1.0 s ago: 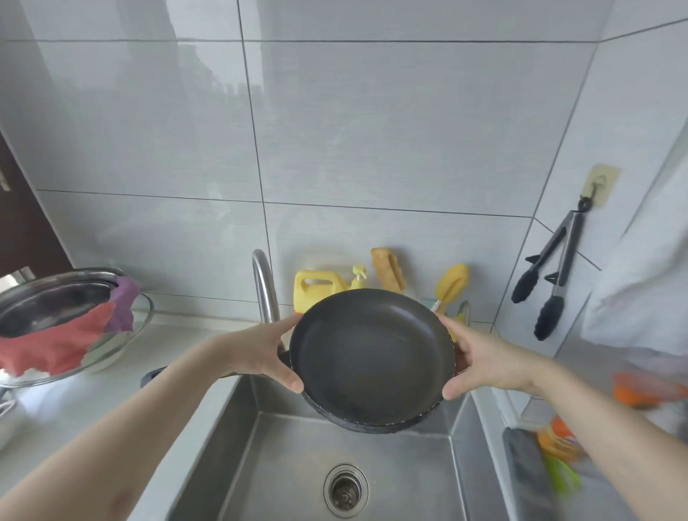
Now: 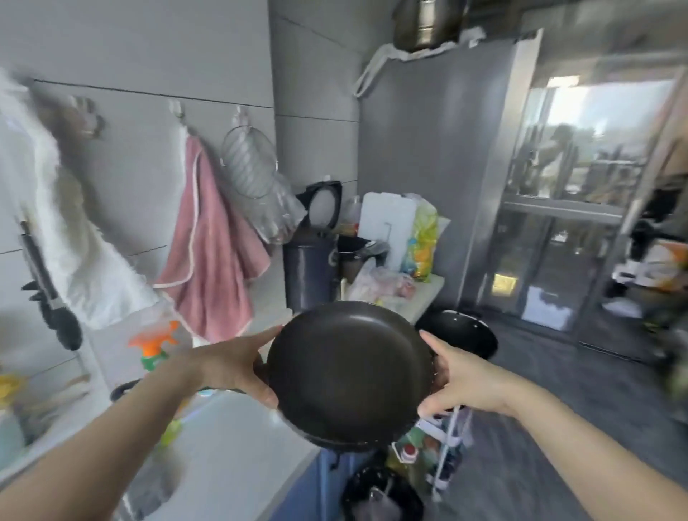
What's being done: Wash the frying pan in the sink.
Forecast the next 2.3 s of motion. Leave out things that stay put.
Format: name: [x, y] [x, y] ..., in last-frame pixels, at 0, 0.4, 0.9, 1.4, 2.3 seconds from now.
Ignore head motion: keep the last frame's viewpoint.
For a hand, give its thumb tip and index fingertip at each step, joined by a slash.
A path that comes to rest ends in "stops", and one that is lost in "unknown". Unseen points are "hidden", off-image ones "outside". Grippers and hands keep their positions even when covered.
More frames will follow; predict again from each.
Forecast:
black frying pan: [350, 375] outside outside hidden hidden
left hand: [273, 408]/[295, 330] [606, 424]/[635, 362] outside outside outside
right hand: [423, 416]/[407, 328] outside unknown

